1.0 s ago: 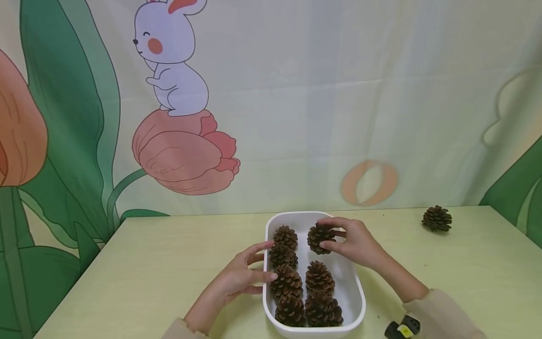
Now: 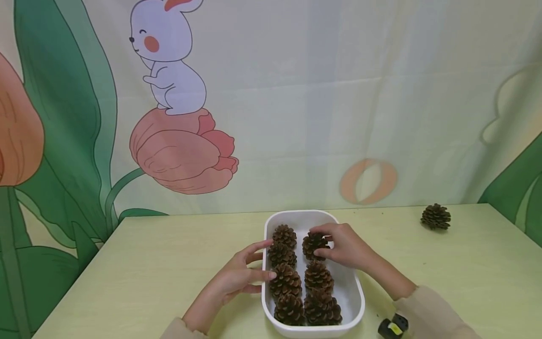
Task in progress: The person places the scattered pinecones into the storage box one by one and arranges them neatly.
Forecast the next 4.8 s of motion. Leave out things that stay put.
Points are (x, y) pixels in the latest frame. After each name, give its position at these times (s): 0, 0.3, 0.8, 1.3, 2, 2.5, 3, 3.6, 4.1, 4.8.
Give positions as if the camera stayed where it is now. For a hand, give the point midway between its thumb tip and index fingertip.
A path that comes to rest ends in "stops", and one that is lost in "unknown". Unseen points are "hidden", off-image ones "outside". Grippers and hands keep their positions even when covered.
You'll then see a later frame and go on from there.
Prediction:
right hand: (309, 236) (308, 237) (307, 240) (308, 241) (318, 230) (340, 220) (364, 213) (390, 206) (406, 200) (424, 202)

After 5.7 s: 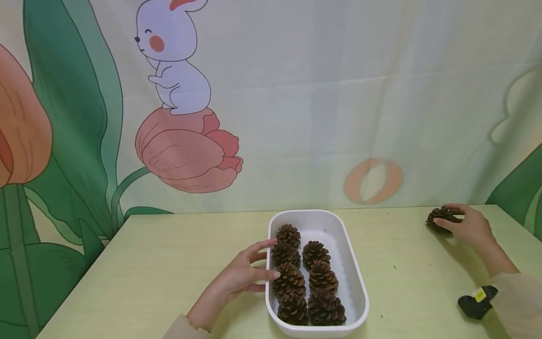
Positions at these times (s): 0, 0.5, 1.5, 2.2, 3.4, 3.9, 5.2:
brown pinecone: (442, 221) (433, 218) (370, 212) (332, 217) (319, 226) (316, 229) (313, 234)
right hand: (426, 208) (417, 207) (360, 204) (324, 209) (312, 217) (307, 221) (306, 221)

